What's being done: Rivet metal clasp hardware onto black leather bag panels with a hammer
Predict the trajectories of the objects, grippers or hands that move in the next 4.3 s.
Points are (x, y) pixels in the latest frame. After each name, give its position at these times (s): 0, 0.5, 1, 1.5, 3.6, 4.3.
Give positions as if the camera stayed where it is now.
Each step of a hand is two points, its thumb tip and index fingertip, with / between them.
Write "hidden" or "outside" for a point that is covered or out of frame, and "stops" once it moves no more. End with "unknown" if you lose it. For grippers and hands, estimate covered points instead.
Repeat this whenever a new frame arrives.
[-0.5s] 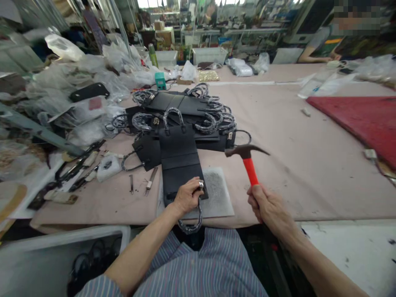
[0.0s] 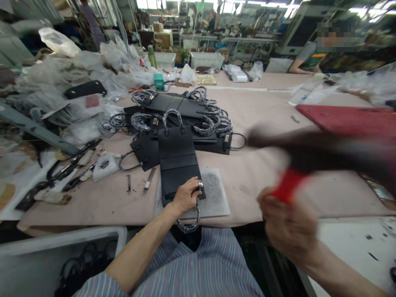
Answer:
red-handled claw hammer: (247, 186) (246, 193) (243, 197) stops
T-shaped metal punch: (200, 186) (199, 188) (193, 176) (117, 176) (119, 184) (119, 184)
left hand: (198, 192)/(202, 192) (200, 192)/(203, 191) (196, 181)/(198, 181) (126, 183)/(125, 189) unknown

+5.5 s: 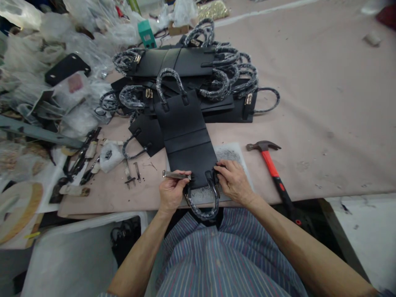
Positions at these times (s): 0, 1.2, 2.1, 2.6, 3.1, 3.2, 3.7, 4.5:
red-handled claw hammer: (275, 176) (275, 176) (273, 169) (273, 167) (395, 168) (240, 197) (269, 169) (272, 171)
flat metal pronged punch: (176, 175) (179, 179) (190, 175) (191, 173) (192, 171) (193, 174) (191, 174) (173, 174)
left hand: (188, 178)/(185, 175) (190, 180)/(188, 178) (195, 179)/(197, 176) (194, 179)/(196, 176) (194, 179)/(197, 175) (194, 179)/(197, 175) (196, 180)/(196, 175) (185, 178)/(186, 175)
right hand: (220, 175)/(213, 169) (220, 175)/(213, 169) (255, 172)/(257, 163) (267, 171)/(265, 177) (278, 195)/(274, 201) (251, 197)/(262, 205) (260, 169)/(259, 163) (211, 178)/(206, 167)

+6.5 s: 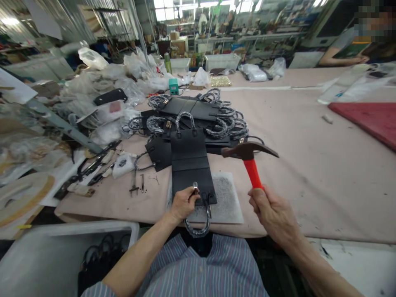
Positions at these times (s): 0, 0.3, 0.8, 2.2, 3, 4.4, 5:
red-handled claw hammer: (257, 186) (253, 182) (262, 194) (259, 197) (259, 197) (260, 203) (229, 200)
flat metal pronged punch: (195, 187) (196, 188) (196, 190) (159, 186) stops
thin metal hole punch: (142, 181) (142, 181) (142, 181) (145, 180) (188, 187) (193, 192) (195, 193)
left hand: (196, 195)/(199, 193) (197, 195)/(199, 193) (196, 196)/(199, 194) (147, 184)/(143, 184) (193, 189)/(191, 188) (194, 194)/(197, 194) (194, 195)/(197, 195)
right hand: (249, 192)/(249, 201) (245, 190)/(248, 199) (263, 197)/(264, 209) (206, 198)/(201, 188) (207, 198)/(202, 188) (260, 205)/(261, 209) (228, 200)/(236, 210)

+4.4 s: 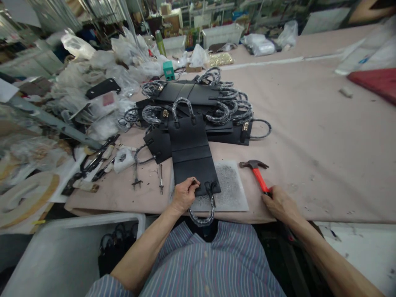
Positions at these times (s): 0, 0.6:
red-handled claw hammer: (265, 190) (231, 191)
right hand: (265, 192)/(266, 195) (231, 191)/(240, 200)

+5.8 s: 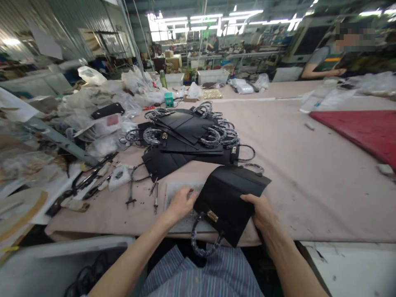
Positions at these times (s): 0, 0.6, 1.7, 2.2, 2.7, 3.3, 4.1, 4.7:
black leather bag panel with handles: (230, 198) (210, 159) (203, 170) stops
T-shaped metal punch: (131, 194) (131, 194) (131, 194) (131, 193) (131, 192) (171, 187) (176, 195) (180, 197)
left hand: (196, 192)/(195, 189) (204, 249)/(204, 225) (156, 198)/(157, 199) (148, 188)/(145, 190) (135, 192)/(134, 195) (179, 191)/(177, 190) (185, 200)/(185, 198) (187, 202)/(187, 199)
right hand: (242, 189)/(243, 183) (219, 147)/(220, 135) (206, 210)/(207, 197) (206, 210)/(208, 197) (206, 209)/(207, 196) (213, 210)/(208, 197) stops

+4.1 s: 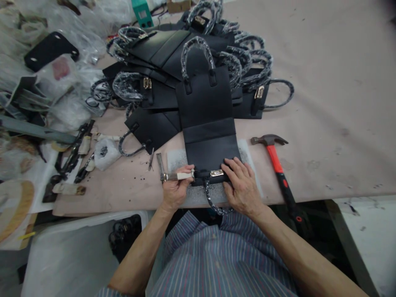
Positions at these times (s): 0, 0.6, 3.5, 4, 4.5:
red-handled claw hammer: (279, 171) (279, 171) hidden (302, 175) outside
T-shaped metal punch: (178, 176) (184, 177) hidden (191, 178) (194, 179)

